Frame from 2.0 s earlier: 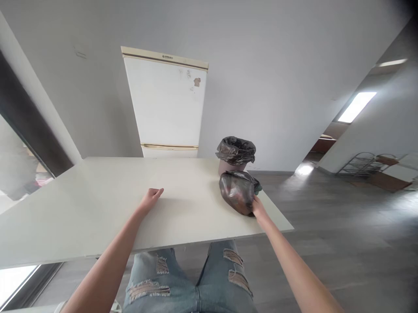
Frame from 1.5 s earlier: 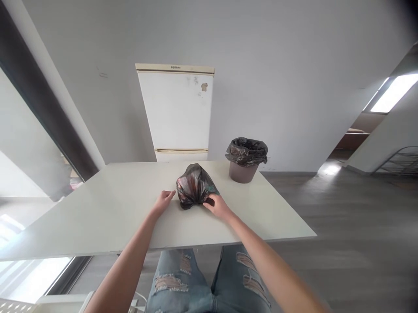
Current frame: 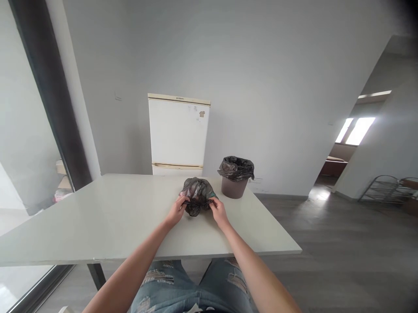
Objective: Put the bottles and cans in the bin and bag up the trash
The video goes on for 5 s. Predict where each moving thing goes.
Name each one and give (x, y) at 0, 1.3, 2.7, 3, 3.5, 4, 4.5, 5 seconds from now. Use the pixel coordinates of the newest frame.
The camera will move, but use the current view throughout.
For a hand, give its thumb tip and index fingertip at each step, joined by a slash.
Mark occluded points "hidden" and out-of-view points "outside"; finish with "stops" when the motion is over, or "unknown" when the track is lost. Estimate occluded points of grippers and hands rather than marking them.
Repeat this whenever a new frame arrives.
black plastic bag: (198, 195) (197, 196) (196, 198) (190, 201) (195, 205) (197, 206) (198, 204) (200, 208)
left hand: (186, 203)/(189, 203) (189, 202)/(189, 205) (177, 196)/(180, 200) (160, 193)/(166, 195) (168, 195)/(171, 200) (170, 193)/(172, 201) (179, 197)/(177, 202) (176, 196)/(174, 202)
right hand: (210, 200)/(207, 202) (212, 212)/(208, 197) (198, 215)/(196, 203) (204, 209)/(204, 216) (209, 210)/(202, 209) (217, 206)/(212, 199) (204, 209)/(204, 209) (216, 205)/(218, 204)

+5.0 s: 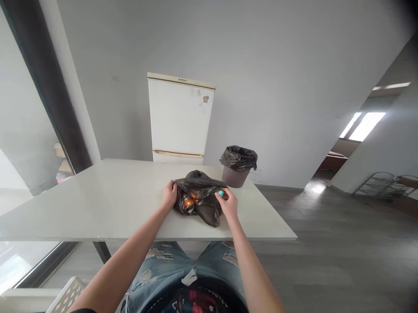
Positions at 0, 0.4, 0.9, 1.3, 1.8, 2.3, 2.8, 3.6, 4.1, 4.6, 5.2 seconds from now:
black plastic bag: (201, 195) (199, 197) (192, 193) (192, 193) (200, 195) (204, 196) (206, 199) (201, 197) (204, 207) (204, 203) (207, 202)
clear plastic bottle with teal cap: (220, 194) (232, 193) (201, 218) (114, 177) (117, 172) stops
clear plastic bottle with teal cap: hidden hidden hidden hidden hidden hidden (226, 197) (215, 220) (96, 187) (91, 190) (91, 190)
left hand: (177, 183)/(174, 188) (175, 182)/(176, 181) (199, 234)/(198, 205) (127, 181)/(114, 179) (126, 182)/(112, 177) (118, 179)/(95, 177) (203, 214)/(207, 201) (209, 238)/(210, 212) (113, 191)/(94, 188) (97, 193)/(71, 192) (182, 192)/(183, 183)
right hand: (217, 193)/(218, 192) (250, 198)/(253, 196) (212, 219)/(217, 204) (207, 205)/(205, 202) (214, 187)/(214, 180) (220, 191)/(220, 190) (223, 198)/(225, 193) (227, 214)/(228, 207) (221, 218)/(217, 221) (202, 203)/(202, 213) (197, 203)/(196, 193)

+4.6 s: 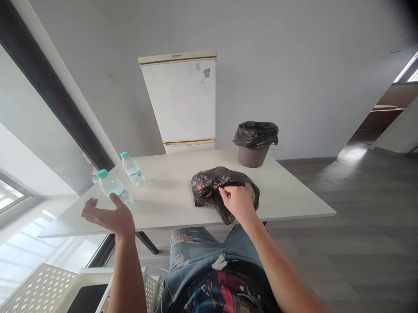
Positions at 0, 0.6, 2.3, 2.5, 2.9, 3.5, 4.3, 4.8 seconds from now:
orange soda can: hidden hidden hidden hidden (200, 191) (212, 196) (158, 191) (151, 193)
left hand: (119, 192)/(98, 195) (198, 181)/(198, 172) (169, 178)/(160, 175) (168, 177)/(160, 175) (195, 177)/(197, 177) (190, 179)/(194, 178) (168, 196)/(158, 193) (160, 196)/(148, 194)
right hand: (220, 189)/(222, 198) (215, 189)/(212, 179) (219, 185)/(219, 177) (214, 182)/(216, 181) (199, 199)/(200, 184) (215, 198)/(223, 189) (239, 202)/(241, 198) (243, 190)/(245, 186)

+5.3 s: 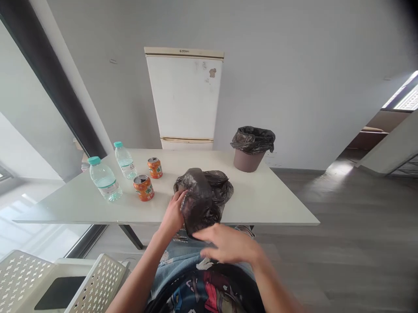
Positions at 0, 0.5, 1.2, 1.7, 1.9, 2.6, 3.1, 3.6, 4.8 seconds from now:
black plastic bag: (203, 198) (202, 205) (207, 212) (213, 201) (210, 201) (209, 195) (206, 191) (209, 194) (205, 197)
left hand: (186, 204)/(189, 191) (183, 209)/(188, 199) (201, 201)/(200, 190) (183, 186)/(188, 184) (184, 176)/(188, 175) (193, 187)/(193, 178) (233, 186)/(233, 179) (192, 169)/(189, 164) (189, 190)/(190, 191)
right hand: (201, 244)/(194, 238) (224, 186)/(223, 187) (244, 184)/(242, 187) (264, 187)/(260, 188) (254, 190)/(252, 189) (233, 193)/(231, 186) (232, 191)/(231, 182) (236, 190)/(239, 184) (228, 187)/(231, 197)

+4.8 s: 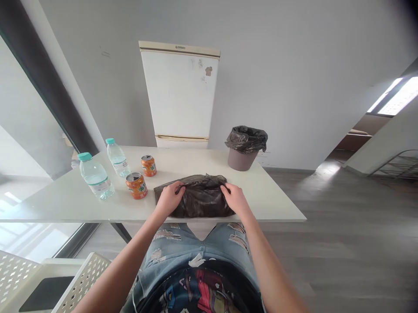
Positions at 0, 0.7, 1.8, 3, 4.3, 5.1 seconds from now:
black plastic bag: (199, 196) (194, 187) (204, 203) (208, 193) (205, 189) (203, 187)
left hand: (183, 188)/(184, 190) (199, 198)/(198, 186) (178, 228)/(191, 203) (194, 190)/(196, 187) (205, 186)/(206, 182) (201, 187)/(205, 179)
right hand: (221, 186)/(224, 196) (203, 196)/(205, 186) (214, 206)/(208, 207) (225, 187)/(229, 182) (214, 185)/(214, 186) (208, 189)/(211, 182)

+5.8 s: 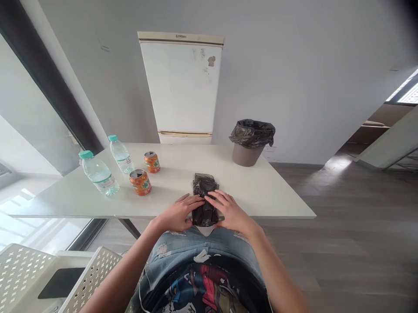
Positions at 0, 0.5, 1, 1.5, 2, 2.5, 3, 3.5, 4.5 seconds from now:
black plastic bag: (205, 198) (205, 190) (205, 193) (201, 193) (204, 188) (204, 192) (205, 192) (203, 191) (210, 192)
left hand: (187, 219)/(207, 203) (198, 192)/(195, 200) (201, 189)/(203, 184) (198, 188)/(200, 179) (204, 193)/(205, 182) (201, 195)/(204, 184) (202, 196)/(204, 185) (194, 188)/(195, 181) (198, 198)/(209, 191)
right hand: (215, 220)/(204, 200) (213, 190)/(212, 197) (214, 185)/(213, 181) (201, 192)/(202, 182) (207, 189)/(203, 180) (205, 190)/(204, 182) (205, 191)/(204, 183) (206, 192)/(202, 186) (208, 202)/(207, 192)

